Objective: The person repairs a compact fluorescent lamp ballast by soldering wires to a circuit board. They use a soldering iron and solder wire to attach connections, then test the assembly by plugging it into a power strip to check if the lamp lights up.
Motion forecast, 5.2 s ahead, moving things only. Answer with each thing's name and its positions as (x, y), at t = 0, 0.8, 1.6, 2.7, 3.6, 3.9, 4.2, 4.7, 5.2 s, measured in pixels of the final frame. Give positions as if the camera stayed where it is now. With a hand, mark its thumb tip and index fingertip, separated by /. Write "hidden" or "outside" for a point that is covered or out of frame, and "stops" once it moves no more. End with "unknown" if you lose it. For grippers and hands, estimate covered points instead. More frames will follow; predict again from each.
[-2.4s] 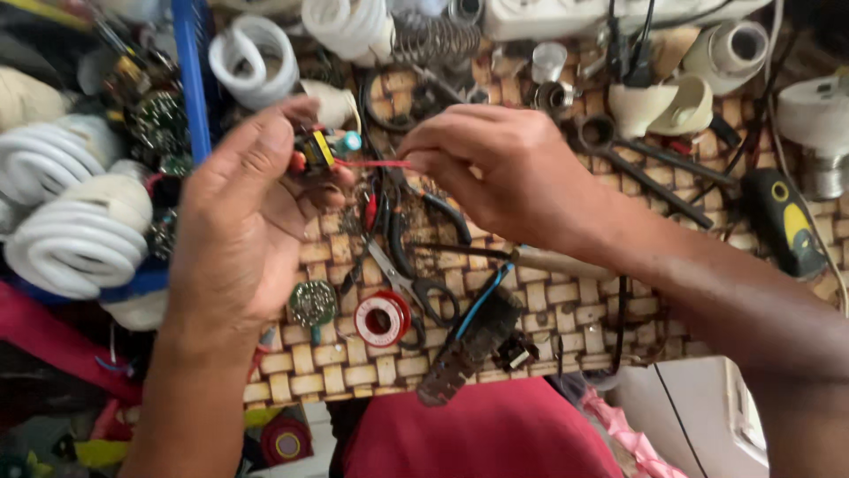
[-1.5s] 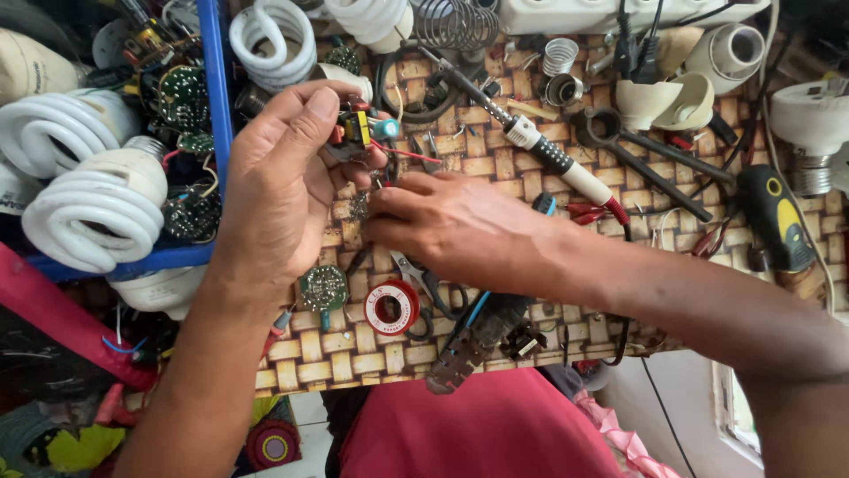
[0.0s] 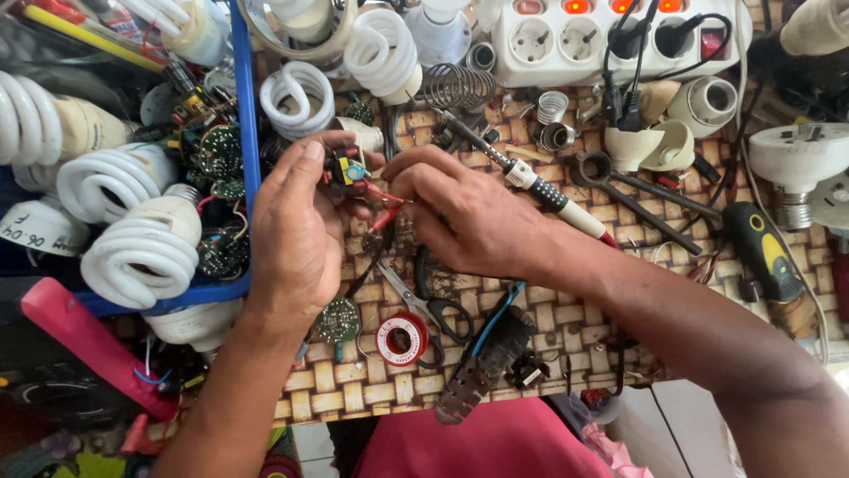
small round ballast circuit board with wires: (344, 170) (357, 161) (358, 168) (360, 171) (349, 161) (358, 164) (373, 180) (387, 186) (393, 188)
red alligator clip lead: (385, 218) (402, 222) (418, 164) (405, 173) (395, 179) (400, 178) (415, 192) (429, 198) (434, 203)
black alligator clip lead: hidden hidden hidden hidden hidden (431, 155) (427, 149) (416, 162) (414, 164)
left hand: (315, 150)/(349, 142) (340, 154)/(353, 135) (342, 160)/(347, 147) (344, 164)/(351, 147) (329, 155)/(338, 137) (333, 155)/(339, 138) (367, 175)/(369, 145) (390, 189)/(395, 164) (396, 190)/(402, 169)
right hand: (415, 207)/(397, 194) (420, 222)/(384, 213) (423, 177)/(417, 160) (414, 187)/(410, 159) (438, 218)/(415, 215) (432, 188)/(427, 169) (428, 165)/(428, 138) (432, 173)/(425, 158) (436, 174)/(429, 161)

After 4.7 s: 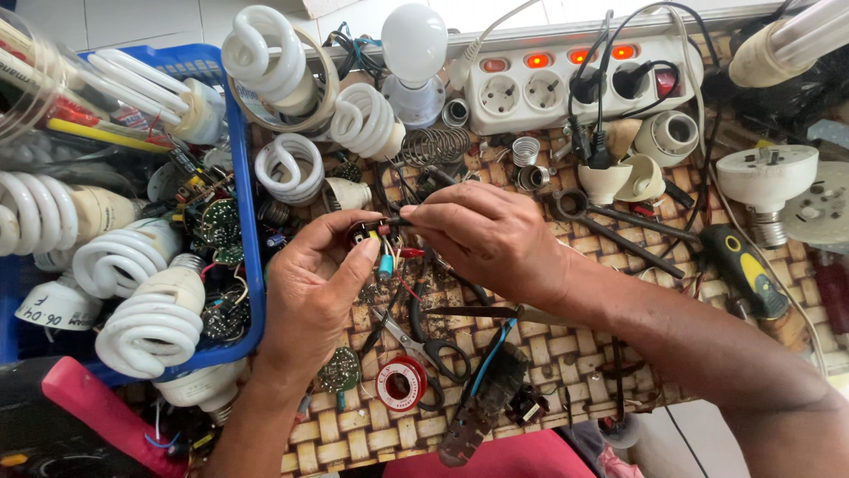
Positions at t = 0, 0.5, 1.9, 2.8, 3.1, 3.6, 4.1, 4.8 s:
small round ballast circuit board with wires: (373, 242) (379, 243) (350, 234) (349, 233) (351, 235) (350, 235) (360, 242) (352, 235)
red alligator clip lead: (411, 252) (416, 256) (386, 247) (383, 247) (387, 246) (388, 246) (396, 249) (387, 245)
black alligator clip lead: (397, 220) (395, 222) (380, 207) (377, 208) (376, 209) (374, 210) (384, 219) (374, 206)
left hand: (375, 244)/(379, 221) (381, 245)/(386, 225) (346, 221)/(352, 205) (345, 226)/(345, 204) (347, 229)/(347, 205) (346, 228)/(346, 204) (360, 241)/(357, 213) (344, 230)/(344, 208)
right hand: (412, 229)/(404, 216) (416, 229)/(408, 218) (395, 327)/(403, 310) (417, 279)/(397, 263) (414, 254)/(402, 228) (403, 280)/(395, 260) (404, 245)/(401, 237) (407, 252)/(409, 231)

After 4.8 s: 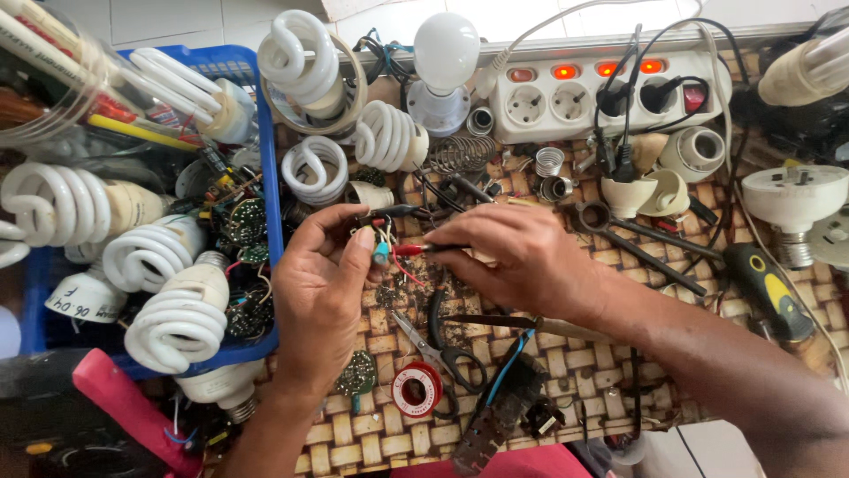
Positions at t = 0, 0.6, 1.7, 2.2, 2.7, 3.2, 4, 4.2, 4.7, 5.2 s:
small round ballast circuit board with wires: (375, 239) (369, 239) (370, 239) (371, 239) (371, 239) (371, 241) (384, 244) (394, 248) (401, 240) (401, 242)
red alligator clip lead: (410, 250) (410, 249) (411, 249) (412, 249) (412, 249) (413, 249) (427, 256) (426, 259) (433, 258) (424, 262)
black alligator clip lead: (398, 211) (394, 210) (398, 210) (399, 211) (399, 211) (399, 211) (410, 223) (417, 233) (421, 233) (425, 233)
left hand: (368, 233)/(368, 211) (365, 233)/(365, 211) (366, 233)/(366, 211) (367, 233)/(366, 213) (366, 232)/(367, 213) (368, 234)/(368, 212) (386, 245)/(386, 217) (402, 252)/(392, 218) (393, 258)/(408, 243) (400, 252)/(402, 242)
right hand: (430, 258)/(433, 237) (453, 269)/(432, 254) (450, 280)/(432, 263) (463, 271)/(435, 258) (463, 278)/(434, 264) (454, 280)/(431, 264) (444, 244)/(432, 224) (433, 257)/(424, 229) (428, 244)/(432, 244) (455, 219)/(448, 210)

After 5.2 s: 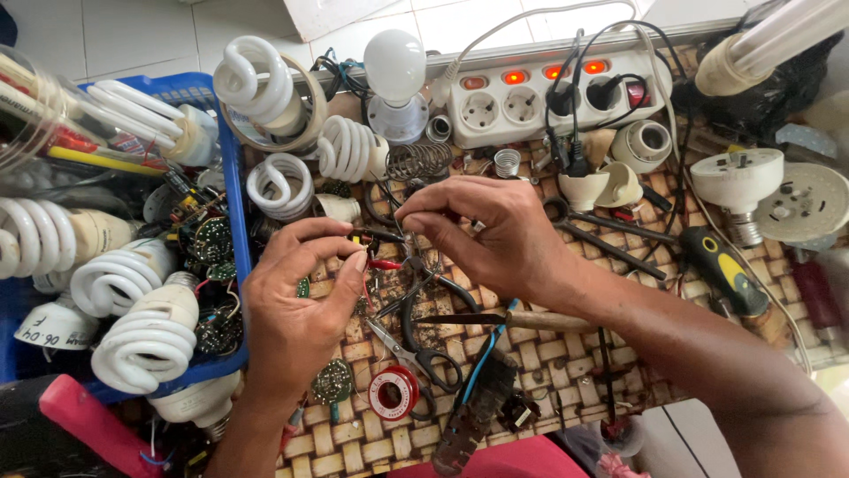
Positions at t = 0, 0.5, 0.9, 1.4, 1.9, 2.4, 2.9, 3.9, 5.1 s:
small round ballast circuit board with wires: (361, 247) (423, 234) (447, 220) (503, 228) (510, 227) (509, 224) (500, 219) (502, 168) (488, 170)
red alligator clip lead: (385, 264) (441, 249) hidden hidden hidden hidden hidden hidden hidden
black power plug with cord: (557, 153) (569, 124) (579, 101) hidden hidden hidden (544, 102) (540, 81) (536, 85)
left hand: (360, 256)/(362, 247) (425, 225)/(426, 218) (464, 211)/(466, 205) (514, 214)/(513, 214) (521, 216)/(523, 219) (520, 210)/(524, 216) (512, 196)/(517, 199) (514, 158)/(515, 153) (502, 167)/(502, 161)
right hand: (406, 221)/(400, 213) (502, 135)/(493, 134) (582, 76)/(580, 82) (542, 124)/(567, 145) (558, 121)/(585, 132) (563, 127)/(565, 158) (552, 83)/(550, 98) (528, 78)/(541, 74) (528, 89)/(534, 80)

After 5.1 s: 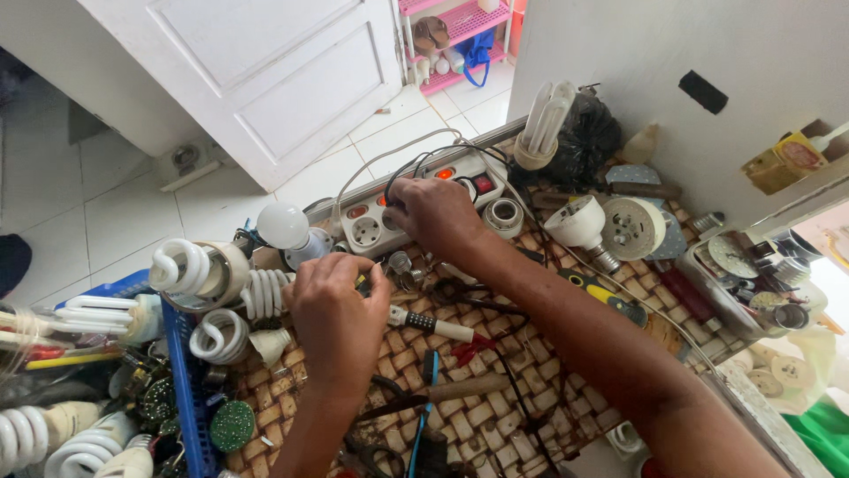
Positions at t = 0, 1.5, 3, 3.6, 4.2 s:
small round ballast circuit board with wires: (362, 281) (244, 381) (226, 386) (234, 386) (245, 382)
red alligator clip lead: hidden (277, 384) (257, 386) (261, 392) (271, 393)
black alligator clip lead: hidden (269, 361) (251, 363) (256, 368) (264, 371)
black power plug with cord: (394, 206) (389, 222) stops
thin black test wire with bare metal tip: hidden (340, 306) (332, 328) (285, 364) (282, 369)
left hand: (373, 275)/(370, 272) (233, 384)/(235, 382) (218, 385)/(219, 385) (230, 389)/(232, 389) (246, 388)/(248, 388)
right hand: (390, 210)/(394, 202) (372, 347)/(341, 352) (356, 357)/(338, 352) (299, 360)/(297, 355) (297, 362)/(292, 359)

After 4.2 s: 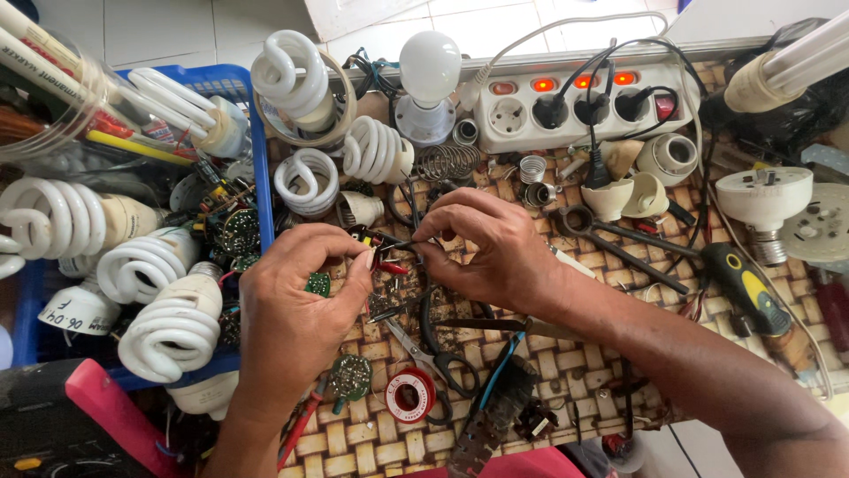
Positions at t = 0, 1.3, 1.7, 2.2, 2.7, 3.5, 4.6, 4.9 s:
small round ballast circuit board with wires: (363, 246) (366, 251) (366, 249) (373, 244) (376, 247) (381, 256) (385, 242) (375, 242)
black alligator clip lead: (389, 240) (395, 243) (395, 240) (401, 242) (404, 244) (405, 249) (406, 235) (406, 230)
thin black test wire with bare metal tip: (402, 244) (419, 234) (430, 246) (432, 251) (433, 252) (441, 252) (423, 251) (439, 229)
left hand: (364, 253)/(366, 254) (365, 258)/(366, 258) (364, 249)/(363, 252) (374, 250)/(375, 253) (370, 248)/(372, 249) (379, 261)/(379, 263) (387, 238)/(391, 239) (368, 241)/(377, 239)
right hand: (419, 242)/(420, 236) (433, 233)/(436, 230) (437, 242)/(440, 240) (439, 255)/(439, 248) (450, 235)/(450, 234) (450, 244)/(448, 242) (432, 263)/(436, 265) (455, 231)/(454, 228)

